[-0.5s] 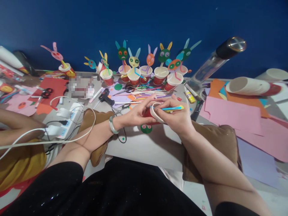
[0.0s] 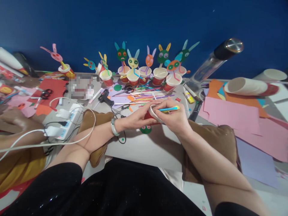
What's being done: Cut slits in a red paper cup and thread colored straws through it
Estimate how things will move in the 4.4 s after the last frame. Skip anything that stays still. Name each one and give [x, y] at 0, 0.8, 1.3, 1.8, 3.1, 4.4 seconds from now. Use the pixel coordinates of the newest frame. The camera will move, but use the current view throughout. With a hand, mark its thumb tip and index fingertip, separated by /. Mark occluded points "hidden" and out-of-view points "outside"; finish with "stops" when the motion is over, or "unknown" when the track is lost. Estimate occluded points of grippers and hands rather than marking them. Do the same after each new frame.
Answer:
red paper cup with blue and yellow straws: [153, 113] [151, 108] [149, 102] [149, 105] [150, 110] [146, 119]
left hand: [157, 124]/[164, 101] [156, 115]/[158, 97] [151, 108]/[148, 90] [149, 112]/[151, 94] [150, 118]/[153, 104] [156, 112]/[149, 110]
right hand: [152, 109]/[156, 113] [155, 105]/[156, 100] [167, 92]/[171, 86] unknown

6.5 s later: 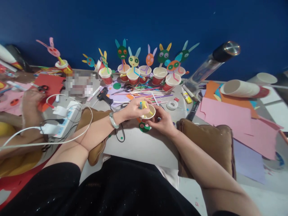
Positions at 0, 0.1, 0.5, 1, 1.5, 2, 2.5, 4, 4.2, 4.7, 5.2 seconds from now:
red paper cup with blue and yellow straws: [148, 114] [149, 113] [150, 113] [151, 114] [152, 113] [151, 115] [154, 113] [152, 110] stops
left hand: [147, 110]/[146, 111] [148, 109]/[147, 110] [148, 108]/[149, 110] [148, 110]/[152, 113] [150, 112]/[148, 110] [152, 112]/[150, 113] [154, 116]/[153, 116] [152, 107]/[151, 108] [154, 110]/[152, 110] [155, 110]/[154, 111] [155, 110]/[154, 111]
right hand: [146, 120]/[147, 106] [146, 119]/[148, 106] [148, 119]/[149, 105] [148, 119]/[151, 106] [150, 119]/[152, 106] [148, 121]/[152, 107] [148, 122]/[155, 108] [155, 111]/[156, 108] [156, 112]/[156, 110] stops

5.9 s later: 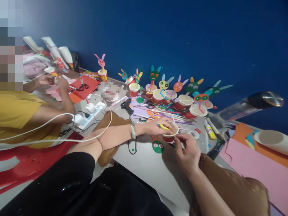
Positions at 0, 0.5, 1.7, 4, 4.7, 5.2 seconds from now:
red paper cup with blue and yellow straws: [169, 132] [169, 133] [169, 136] [171, 133] [174, 131] [184, 131]
left hand: [173, 134]/[174, 135] [172, 134]/[173, 135] [176, 137]/[172, 135] [171, 142]/[176, 129] [179, 144]/[183, 119] [176, 126]/[172, 123]

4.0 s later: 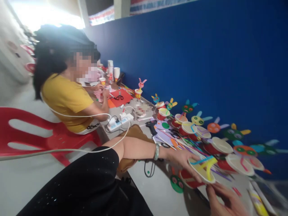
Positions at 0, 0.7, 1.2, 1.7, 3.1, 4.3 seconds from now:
red paper cup with blue and yellow straws: [198, 173] [203, 174] [216, 180] [212, 178] [210, 177] [210, 177]
left hand: [198, 184]/[206, 173] [208, 190]/[216, 165] [208, 168]/[201, 164] [210, 167]/[201, 163] [208, 168]/[197, 162] [201, 166]/[197, 161]

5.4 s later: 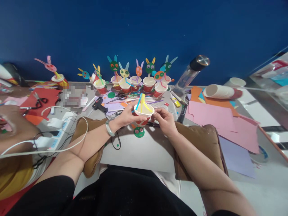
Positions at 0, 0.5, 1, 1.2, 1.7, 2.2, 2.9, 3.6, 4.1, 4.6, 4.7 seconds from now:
red paper cup with blue and yellow straws: [143, 113] [142, 115] [142, 116] [140, 118] [139, 121] [140, 125] [144, 129] [144, 131] [142, 125] [140, 122] [139, 123]
left hand: [148, 119]/[145, 105] [147, 120]/[147, 105] [146, 118]/[146, 108] [142, 108]/[143, 106] [142, 109]/[139, 107] [144, 113]/[142, 111] [150, 120]/[146, 114] [150, 118]/[148, 114] [147, 110]/[144, 110] [145, 107]/[142, 105] [146, 107]/[142, 105]
right hand: [152, 112]/[152, 114] [150, 114]/[156, 116] [148, 115]/[152, 115] [146, 117]/[150, 117] [145, 120]/[149, 120] [149, 116]/[150, 116] [147, 115]/[150, 116] [145, 116]/[149, 117] [151, 113]/[151, 114] [144, 122]/[148, 121] [144, 121]/[147, 121]

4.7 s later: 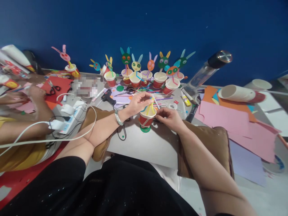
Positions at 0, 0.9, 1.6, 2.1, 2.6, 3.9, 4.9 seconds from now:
red paper cup with blue and yellow straws: [147, 116] [156, 104] [155, 105] [157, 105] [155, 106] [154, 107] [149, 116]
left hand: [156, 100]/[152, 99] [150, 101]/[151, 101] [152, 100]/[147, 100] [148, 102]/[145, 101] [146, 101]/[142, 100] [148, 105]/[153, 100] [157, 114]/[157, 110]
right hand: [152, 115]/[156, 115] [161, 106]/[164, 107] [161, 106]/[164, 107] [161, 106]/[166, 108] [161, 107]/[165, 108] [160, 110]/[161, 110] [154, 113]/[157, 114]

